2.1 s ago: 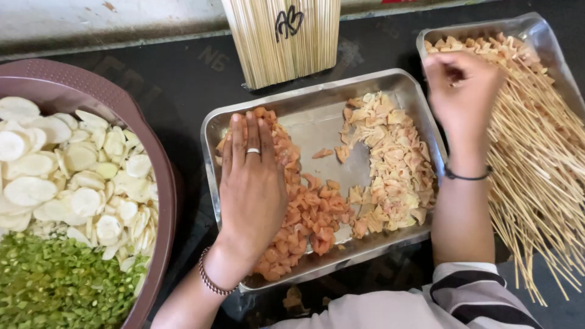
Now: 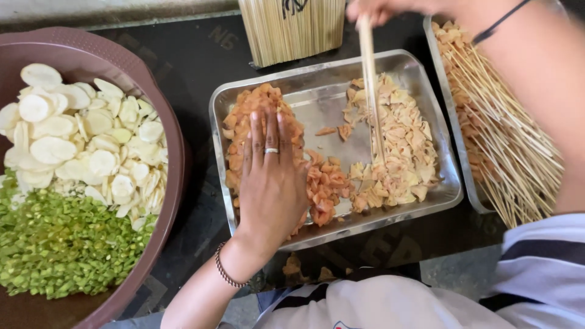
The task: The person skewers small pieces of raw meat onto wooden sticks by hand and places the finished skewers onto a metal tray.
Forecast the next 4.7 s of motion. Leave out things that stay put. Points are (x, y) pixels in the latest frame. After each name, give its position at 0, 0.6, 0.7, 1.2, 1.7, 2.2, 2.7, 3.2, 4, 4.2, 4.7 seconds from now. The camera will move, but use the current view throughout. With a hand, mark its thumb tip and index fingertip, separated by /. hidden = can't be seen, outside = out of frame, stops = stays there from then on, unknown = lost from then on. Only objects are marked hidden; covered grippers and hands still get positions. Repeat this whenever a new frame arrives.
single wooden skewer: hidden hidden hidden hidden (285, 124) (267, 121) (309, 171) (319, 180) stops
small pink piece of raw meat: hidden hidden hidden hidden hidden hidden (331, 107) (346, 110) (351, 117) (346, 119) (345, 123)
left hand: (305, 164)/(279, 119) (315, 155)/(280, 106) (314, 157)/(281, 107) (325, 165)/(298, 115) (291, 134)/(306, 138) (271, 127)/(287, 125) (310, 173)/(325, 181) (321, 183)/(336, 189) stops

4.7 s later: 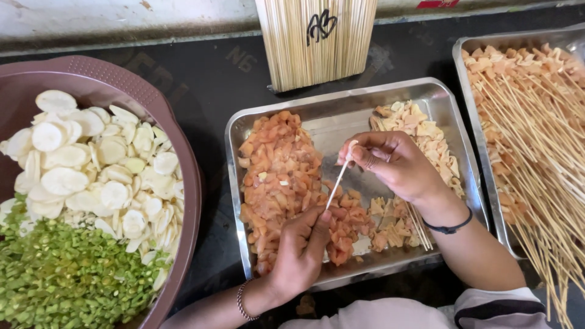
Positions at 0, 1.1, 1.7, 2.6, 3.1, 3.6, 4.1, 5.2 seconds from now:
single wooden skewer: (326, 210) (327, 216) (324, 215) (324, 222) (321, 223) (318, 224) (316, 223) (311, 221)
small pink piece of raw meat: (352, 148) (347, 157) (344, 154) (335, 167) (329, 176) (324, 188) (320, 194) (312, 186)
right hand: (355, 156)/(344, 156) (348, 168)/(341, 162) (349, 159)/(335, 158) (338, 180)/(323, 178) (336, 171)/(319, 175) (328, 185)/(314, 192) (326, 190)/(311, 197) (317, 207)/(309, 197)

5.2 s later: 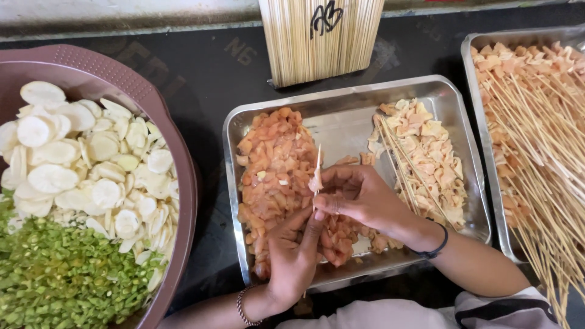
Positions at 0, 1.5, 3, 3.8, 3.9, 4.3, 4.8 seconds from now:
single wooden skewer: (314, 218) (314, 217) (318, 216) (320, 216) (321, 216) (323, 218) (329, 220)
small pink piece of raw meat: (315, 182) (319, 178) (324, 181) (326, 182) (326, 182) (330, 185) (338, 190)
pale fatty piece of raw meat: hidden (368, 161) (374, 156) (366, 153) (366, 151) (365, 143) (374, 144)
left hand: (320, 214)/(334, 211) (322, 213)/(333, 203) (325, 214)/(339, 206) (326, 215)/(341, 208) (326, 216)/(341, 209) (330, 218)/(343, 211) (335, 224)/(348, 218)
right hand: (321, 203)/(312, 193) (376, 167)/(362, 153) (387, 159)/(385, 144) (378, 152)/(372, 137) (375, 152)/(369, 135) (368, 154)/(361, 126) (379, 155)/(368, 137)

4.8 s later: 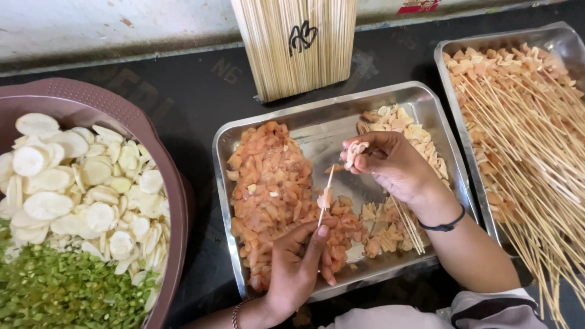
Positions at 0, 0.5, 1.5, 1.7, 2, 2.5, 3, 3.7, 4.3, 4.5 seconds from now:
small pink piece of raw meat: (324, 199) (333, 206) (330, 202) (334, 204) (334, 206) (336, 208) (336, 209) (337, 208) (328, 203) (330, 204)
pale fatty piece of raw meat: (355, 153) (350, 159) (343, 164) (348, 167) (351, 168) (353, 170) (349, 177) (348, 178) (338, 170) (342, 170)
left hand: (323, 232)/(337, 226) (326, 235)/(344, 232) (323, 233)/(341, 230) (325, 234)/(343, 232) (326, 235)/(343, 234) (328, 238)/(346, 236) (328, 238)/(346, 238) (329, 239)/(346, 243) (325, 234)/(336, 231) (326, 234)/(336, 239)
right hand: (360, 163)/(349, 146) (358, 166)/(339, 152) (359, 167)/(346, 160) (362, 166)/(349, 155) (366, 170)/(356, 160) (367, 166)/(355, 159) (362, 177)/(351, 171) (355, 185)/(345, 176) (349, 171)/(324, 170) (351, 170)/(334, 172)

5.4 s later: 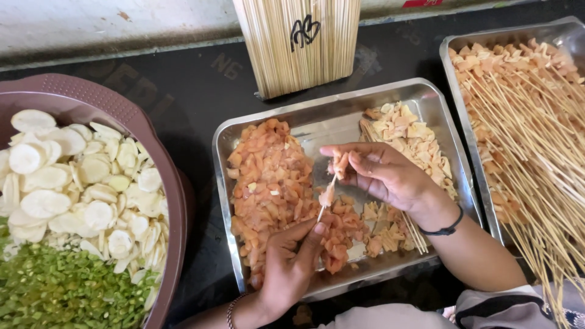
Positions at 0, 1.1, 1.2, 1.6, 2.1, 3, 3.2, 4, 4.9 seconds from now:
single wooden skewer: (317, 223) (322, 228) (322, 227) (321, 227) (317, 224) (318, 224) (317, 223) (309, 224) (301, 222)
small pink piece of raw meat: (326, 196) (331, 201) (332, 201) (330, 201) (326, 197) (327, 199) (326, 197) (314, 192) (304, 188)
pale fatty piece of raw meat: (339, 164) (345, 169) (344, 169) (342, 174) (335, 168) (339, 172) (335, 171) (317, 176) (309, 173)
left hand: (322, 228)/(333, 221) (325, 231)/(336, 236) (325, 231)/(335, 235) (324, 232)/(335, 231) (321, 227)/(332, 220) (323, 228)/(334, 222) (323, 227)/(333, 221) (314, 222)/(328, 216) (306, 217)/(317, 220)
right hand: (352, 165)/(328, 155) (354, 174)/(344, 164) (351, 175)/(342, 166) (345, 179)/(335, 172) (347, 166)/(323, 167) (343, 174)/(332, 176) (339, 173)/(328, 177) (320, 181)/(307, 186) (307, 193)/(293, 183)

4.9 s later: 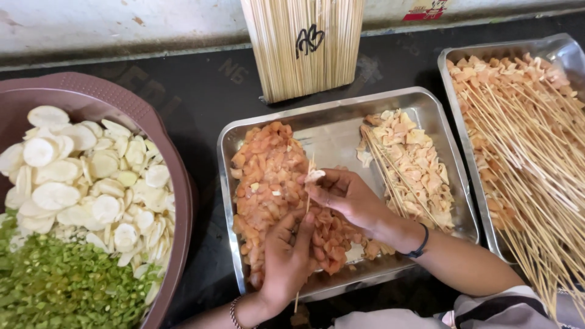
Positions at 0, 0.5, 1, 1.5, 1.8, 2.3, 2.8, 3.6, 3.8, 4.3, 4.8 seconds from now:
single wooden skewer: (306, 223) (316, 241) (333, 246) (335, 246) (336, 247) (335, 247) (334, 245) (332, 246) (331, 245) stops
small pink piece of raw meat: (310, 190) (318, 207) (340, 212) (340, 216) (342, 220) (339, 221) (340, 220) (334, 218) (333, 216) (332, 213) (331, 211)
pale fatty piece of raw meat: (314, 176) (321, 190) (345, 193) (343, 197) (346, 192) (343, 195) (343, 196) (334, 208) (335, 204) (333, 201) (333, 199)
left hand: (311, 218)/(321, 222) (321, 237)/(332, 243) (340, 243)/(342, 237) (341, 245)/(344, 231) (341, 247)/(342, 231) (337, 250)/(337, 234) (337, 249)/(340, 238) (337, 247)/(340, 240) (335, 244)/(337, 232) (331, 243)/(329, 233) (330, 242)/(328, 232)
right hand: (312, 194)/(299, 186) (322, 203)/(316, 183) (343, 202)/(342, 199) (349, 196)/(342, 191) (357, 188)/(341, 187) (353, 188)/(336, 185) (352, 186)/(332, 186) (341, 199)/(322, 202) (347, 196)/(323, 202) (344, 205)/(323, 203) (332, 216)/(316, 212)

